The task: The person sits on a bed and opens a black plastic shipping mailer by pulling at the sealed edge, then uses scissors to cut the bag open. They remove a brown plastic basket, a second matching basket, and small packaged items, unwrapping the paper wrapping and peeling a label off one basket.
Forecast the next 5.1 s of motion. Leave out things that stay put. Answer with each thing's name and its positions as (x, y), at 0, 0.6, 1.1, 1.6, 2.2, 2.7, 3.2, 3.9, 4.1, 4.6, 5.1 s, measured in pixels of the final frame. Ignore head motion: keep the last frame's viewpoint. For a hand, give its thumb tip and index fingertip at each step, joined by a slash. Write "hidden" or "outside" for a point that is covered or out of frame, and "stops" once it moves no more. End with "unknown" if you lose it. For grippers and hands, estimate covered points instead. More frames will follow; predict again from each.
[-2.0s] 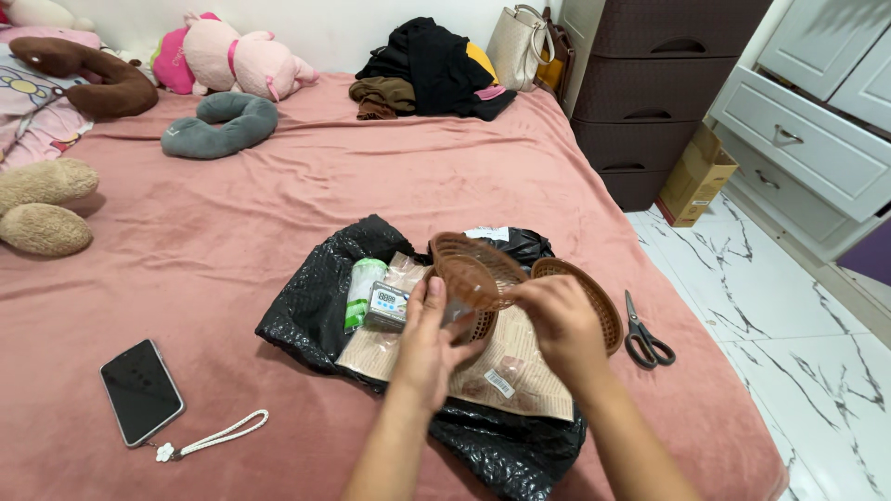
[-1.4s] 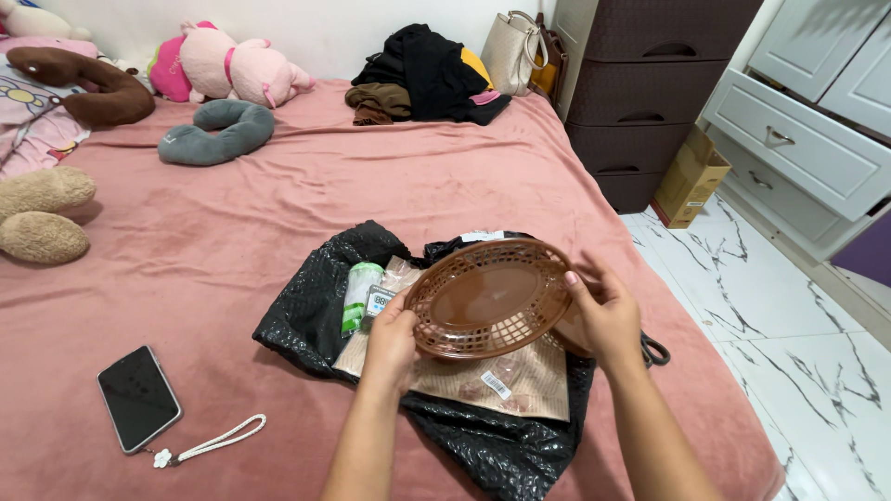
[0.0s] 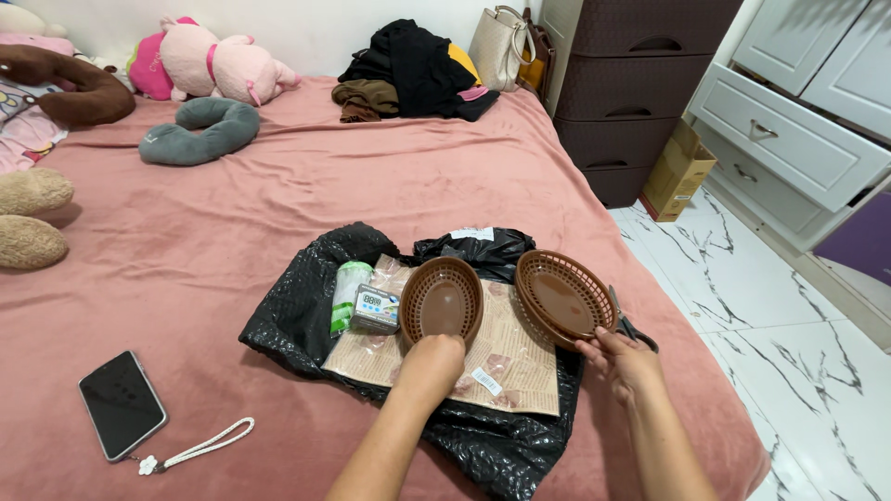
brown oval plastic basket: (441, 302) (435, 275) (459, 301) (462, 297) (537, 274) (565, 296) (565, 292) (559, 296) (554, 282) stops
brown oval plastic basket: hidden (440, 335) (440, 335) (440, 335) (440, 335) (440, 335) (443, 306) (438, 289) (450, 287) (455, 287) (465, 292)
left hand: (449, 353)/(450, 356) (392, 290)/(397, 282) (379, 295)/(390, 286) (390, 307)/(396, 288) (438, 319)/(429, 297) (447, 360)/(446, 361) (444, 361)/(448, 360) (435, 320)/(436, 308) (399, 293)/(403, 278) (379, 295)/(381, 281) (386, 285)/(391, 277)
right hand: (602, 324)/(596, 329) (546, 300)/(558, 291) (540, 286)/(534, 275) (544, 295)/(546, 280) (588, 300)/(596, 290) (603, 320)/(611, 314) (606, 312)/(605, 312) (574, 305)/(600, 294) (546, 295)/(557, 280) (540, 284)/(534, 270) (564, 276)/(549, 277)

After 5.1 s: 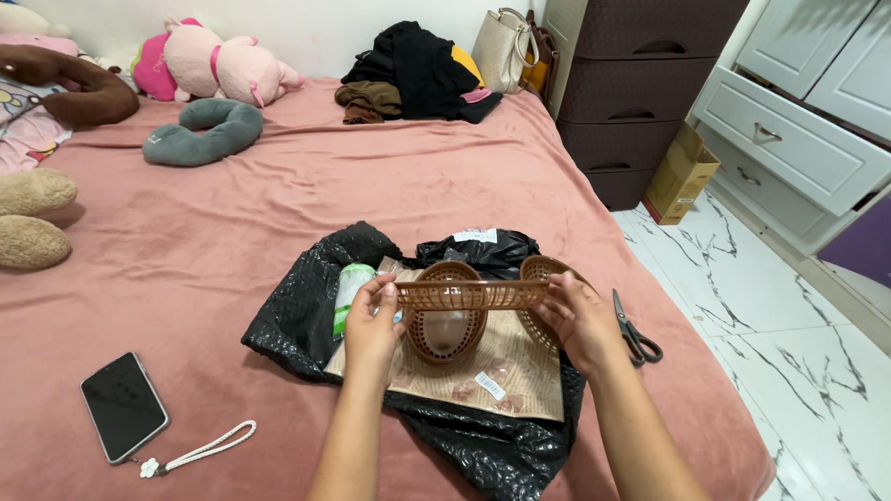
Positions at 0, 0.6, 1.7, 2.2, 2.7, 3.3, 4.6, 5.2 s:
brown oval plastic basket: (471, 295) (472, 300) (567, 296) (564, 286) (564, 286) (564, 286) hidden hidden
brown oval plastic basket: (445, 320) (445, 320) (447, 307) (443, 287) (462, 296) (476, 297) (536, 284) (564, 298)
brown oval plastic basket: hidden hidden hidden (452, 339) (452, 339) (452, 339) (452, 339) (447, 312)
left hand: (389, 286)/(394, 279) (391, 298)/(389, 284) (452, 360)/(454, 364) (431, 319)/(430, 312) (388, 296)/(398, 286) (400, 296)/(409, 288) (445, 319)/(433, 293) (439, 364)/(445, 365)
right hand: (568, 278)/(553, 280) (553, 300)/(553, 287) (606, 323)/(615, 324) (561, 309)/(567, 303) (558, 286)/(548, 280) (573, 282)/(555, 284) (588, 303)/(593, 289) (609, 324)/(619, 322)

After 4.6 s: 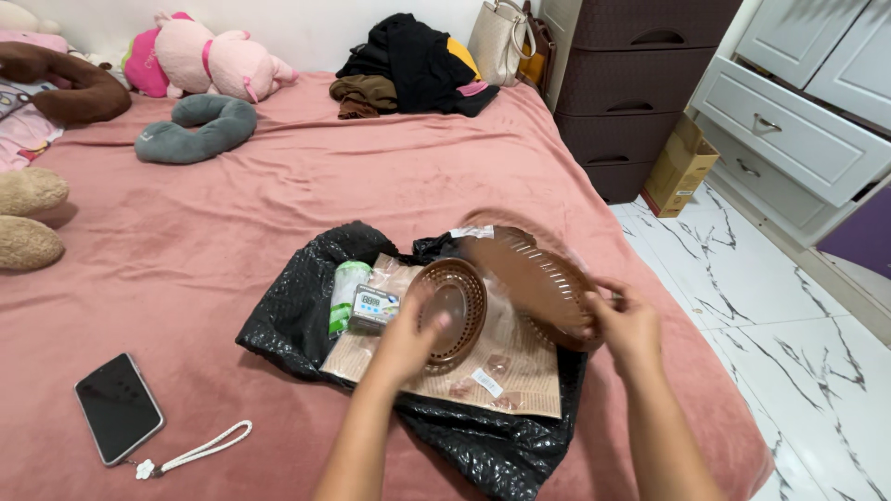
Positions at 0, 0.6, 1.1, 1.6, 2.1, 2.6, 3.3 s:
brown oval plastic basket: (536, 278) (564, 292) (567, 279) (567, 279) (567, 279) (567, 279) hidden
brown oval plastic basket: (448, 309) (446, 307) (442, 297) (462, 283) (474, 288) (500, 289) (576, 287)
left hand: (443, 315)/(431, 289) (438, 360)/(444, 361) (431, 341)/(432, 322) (387, 298)/(392, 283) (395, 301)/(399, 286) (421, 302)/(425, 287) (445, 358)/(449, 362)
right hand: (587, 297)/(592, 283) (608, 318)/(619, 316) (557, 309)/(576, 298) (553, 282)/(546, 271) (568, 279)/(550, 281) (580, 302)/(575, 294) (616, 315)/(624, 303)

